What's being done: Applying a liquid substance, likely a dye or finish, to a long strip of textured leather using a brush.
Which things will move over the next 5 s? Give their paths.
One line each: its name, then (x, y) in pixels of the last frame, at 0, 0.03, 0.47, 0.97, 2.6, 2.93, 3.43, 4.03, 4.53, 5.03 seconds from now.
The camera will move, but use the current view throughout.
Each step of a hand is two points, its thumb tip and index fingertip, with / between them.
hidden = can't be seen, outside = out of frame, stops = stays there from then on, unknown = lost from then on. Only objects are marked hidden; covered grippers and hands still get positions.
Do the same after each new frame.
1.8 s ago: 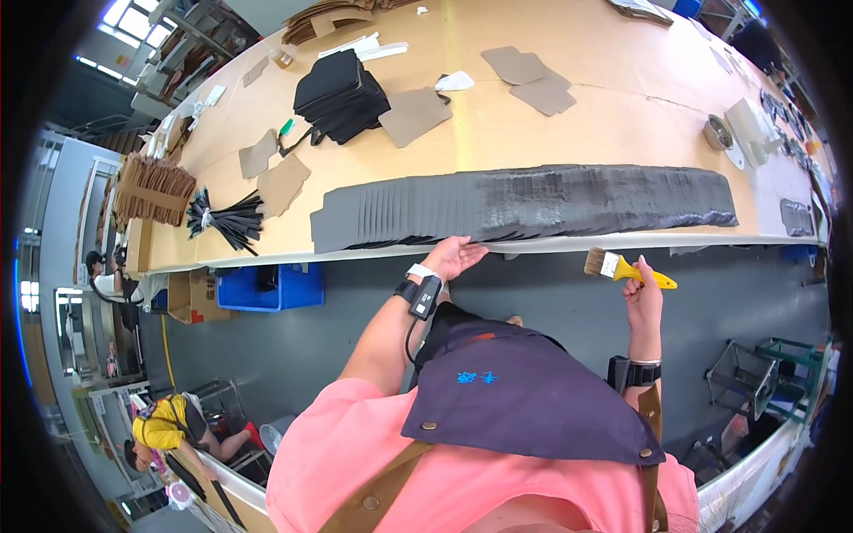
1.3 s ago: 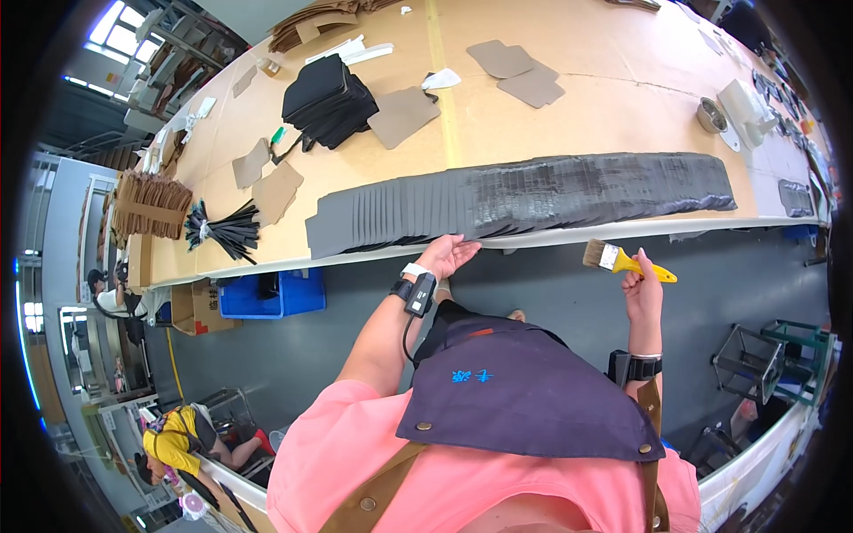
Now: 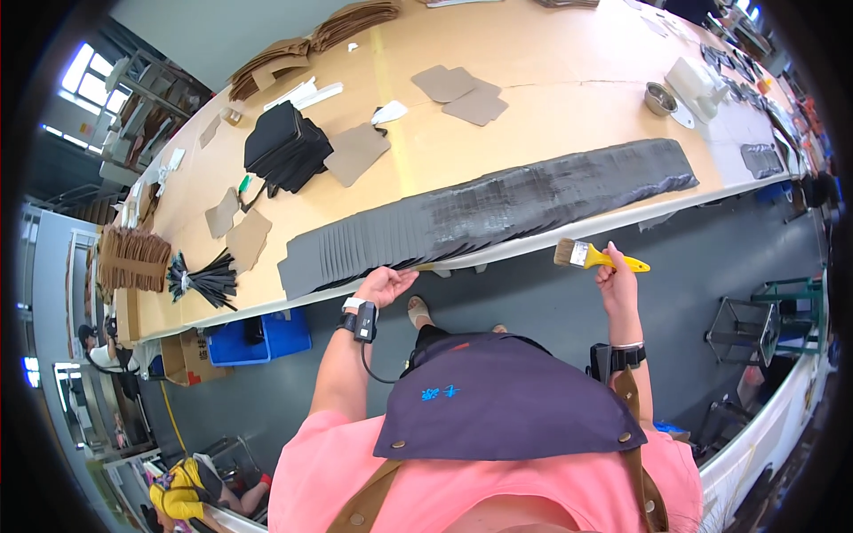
yellow-handled paintbrush: (597, 257) (600, 257) (614, 264) (668, 251) (680, 125) (674, 111) (669, 116) (681, 111) (687, 125) (696, 126)
left hand: (400, 277)/(411, 271) (400, 278)/(411, 270) (401, 280)/(410, 271) (482, 272)/(478, 281) (632, 115)/(635, 122) stops
right hand: (612, 243)/(606, 252) (615, 244)/(608, 252) (632, 254)/(626, 261) (681, 243)/(674, 249) (682, 137)/(680, 128) (675, 108)/(672, 111) (671, 109)/(669, 116) (685, 113)/(683, 109) (691, 136)/(688, 126) (700, 129)/(696, 129)

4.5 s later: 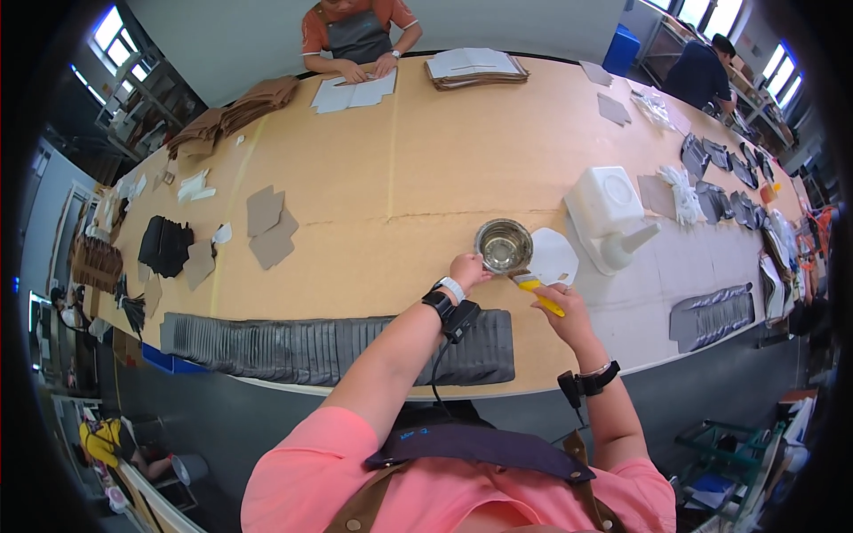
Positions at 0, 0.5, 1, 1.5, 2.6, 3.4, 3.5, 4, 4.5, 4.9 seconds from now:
yellow-handled paintbrush: (534, 289) (565, 285) (551, 291) (323, 322) (232, 371) (226, 354) (227, 351) (223, 340) (226, 332) (215, 326)
left hand: (481, 253)/(488, 261) (485, 248)/(492, 260) (379, 325)/(384, 330) (203, 378)/(205, 375) (211, 348)/(213, 344) (215, 353)/(219, 344) stops
right hand: (534, 307)/(536, 290) (568, 293)/(566, 289) (574, 289)/(559, 303) (339, 314)/(329, 328) (239, 376)/(232, 373) (228, 352)/(231, 354) (230, 349)/(233, 351) (224, 335)/(227, 340) (223, 325)/(228, 330) (215, 321)/(220, 325)

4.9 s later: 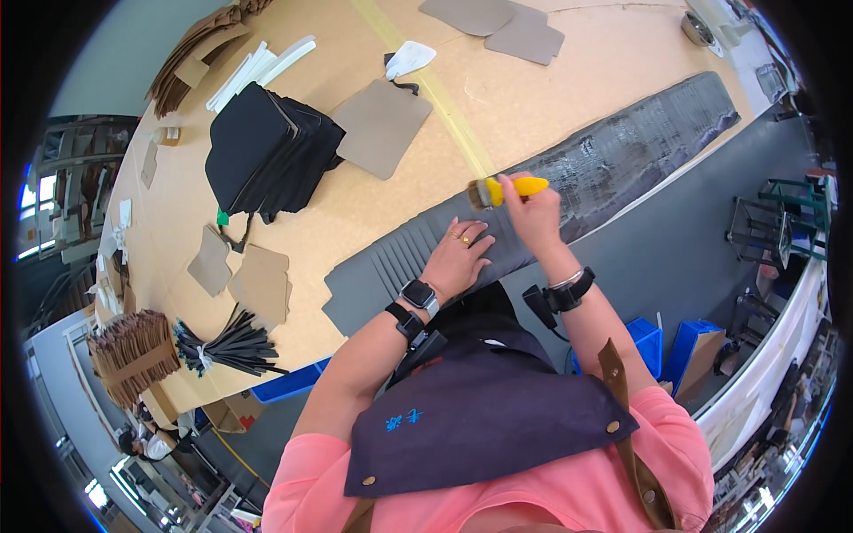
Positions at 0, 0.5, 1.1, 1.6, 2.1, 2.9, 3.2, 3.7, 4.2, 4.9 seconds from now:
yellow-handled paintbrush: (504, 191) (546, 205) (566, 211) (560, 213) (567, 244) (564, 262) (542, 251) (524, 226) (558, 213) (564, 222)
left hand: (486, 263)/(492, 241) (486, 271)/(491, 250) (484, 275)/(490, 256) (485, 275)/(490, 256) (485, 275)/(490, 255) (486, 275)/(492, 255) (486, 275)/(492, 256) (486, 274)/(493, 255) (460, 274)/(465, 254) (408, 235)/(398, 226)
right hand: (508, 179)/(512, 184) (552, 195)/(552, 199) (561, 202)/(562, 207) (560, 206)/(561, 211) (564, 236)/(567, 243) (558, 257)/(560, 262) (546, 241)/(547, 249) (533, 214)/(537, 219) (564, 204)/(564, 207) (573, 213)/(569, 216)

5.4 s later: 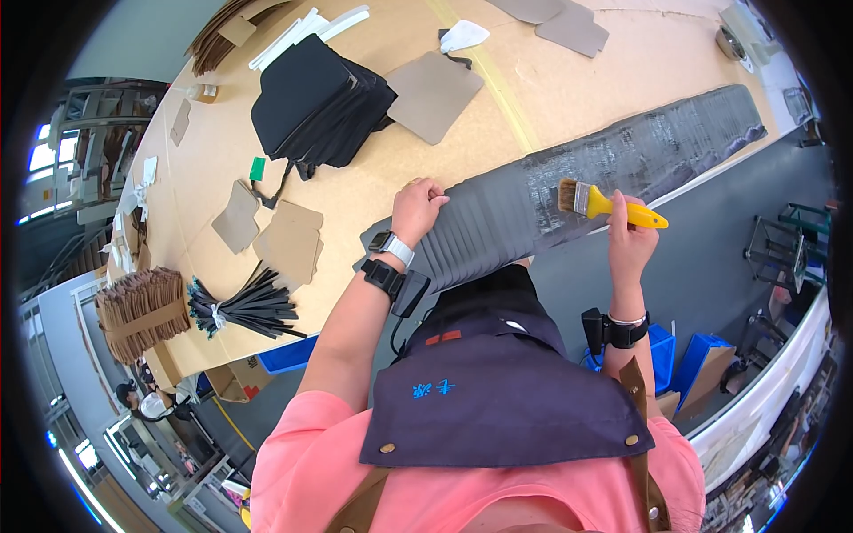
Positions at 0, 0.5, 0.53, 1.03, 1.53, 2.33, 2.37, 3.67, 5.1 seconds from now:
yellow-handled paintbrush: (606, 205) (604, 205) (603, 206) (551, 197) (548, 182) (524, 182) (536, 178) (562, 239) (583, 190)
left hand: (445, 200)/(437, 198) (447, 199)/(437, 192) (448, 199)/(438, 192) (475, 252)/(478, 237) (477, 252)/(480, 237) unknown
right hand: (616, 197)/(611, 200) (612, 196)/(608, 200) (611, 197)/(607, 201) (553, 186)/(552, 191) (544, 175)/(548, 183) (527, 169)/(533, 177) (535, 169)/(540, 177) (560, 236)/(562, 241) (574, 182)/(578, 189)

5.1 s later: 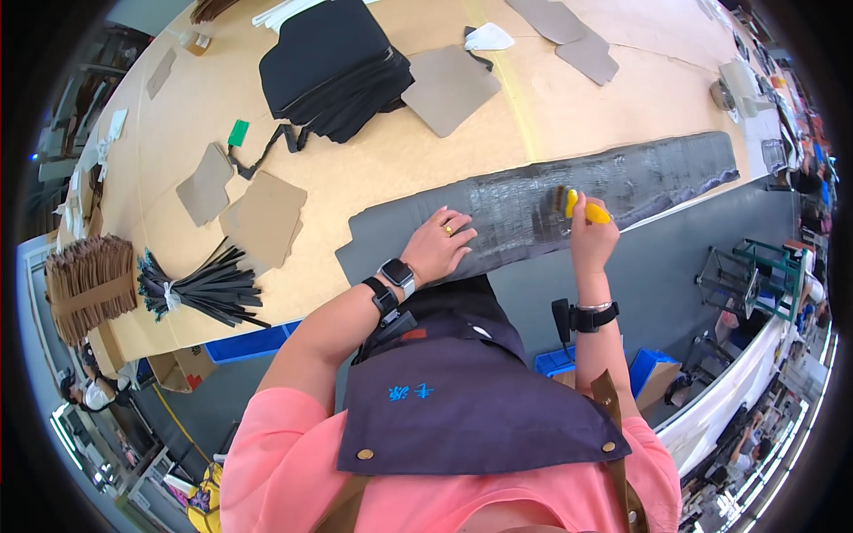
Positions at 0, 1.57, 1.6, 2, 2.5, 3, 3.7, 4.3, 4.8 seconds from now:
yellow-handled paintbrush: (580, 205) (582, 274) (586, 276) (543, 266) (628, 297) (629, 299) (614, 263) (565, 234) (497, 211)
right hand: (573, 197)/(574, 203) (591, 269)/(586, 273) (594, 270)/(589, 274) (552, 259)/(553, 264) (641, 291)/(633, 294) (641, 293)/(632, 296) (627, 257)/(619, 261) (574, 224)/(571, 225) (495, 206)/(499, 208)

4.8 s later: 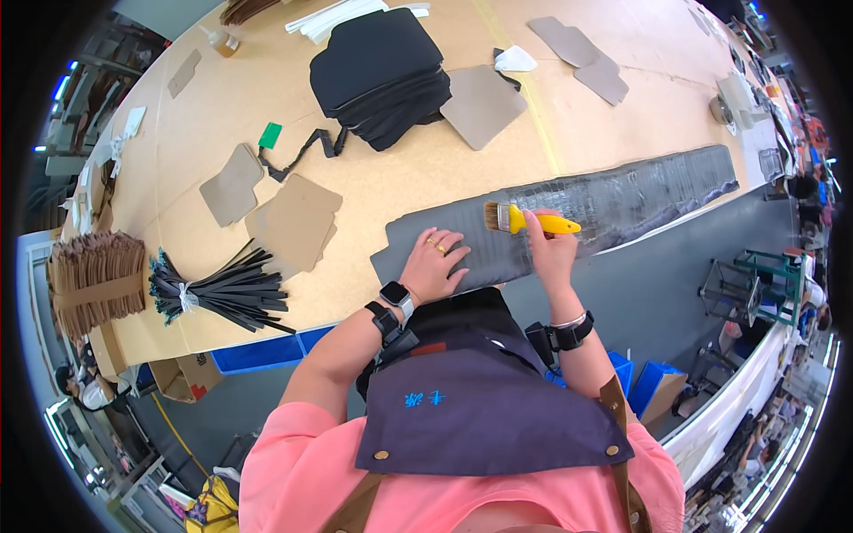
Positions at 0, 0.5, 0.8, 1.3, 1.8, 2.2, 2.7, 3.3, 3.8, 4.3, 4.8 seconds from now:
yellow-handled paintbrush: (528, 220) (531, 210) (485, 216) (494, 212) (531, 212) (476, 218) (500, 206) (520, 238) (541, 236) (551, 238) (517, 270)
left hand: (465, 271)/(467, 251) (464, 272)/(468, 253) (465, 273)/(468, 254) (466, 272)/(470, 253) (459, 275)/(462, 255) (461, 283)/(465, 266) (462, 285)/(468, 267) (462, 284)/(464, 265) (458, 284)/(459, 264) (456, 282)/(459, 262) (444, 296)/(453, 283)
right hand: (526, 215)/(529, 217) (528, 204)/(533, 211) (491, 206)/(495, 215) (497, 204)/(502, 207) (531, 208)/(533, 210) (474, 211)/(480, 215) (488, 202)/(495, 208) (517, 231)/(521, 237) (533, 228)/(538, 235) (549, 233)/(552, 237) (515, 264)/(519, 268)

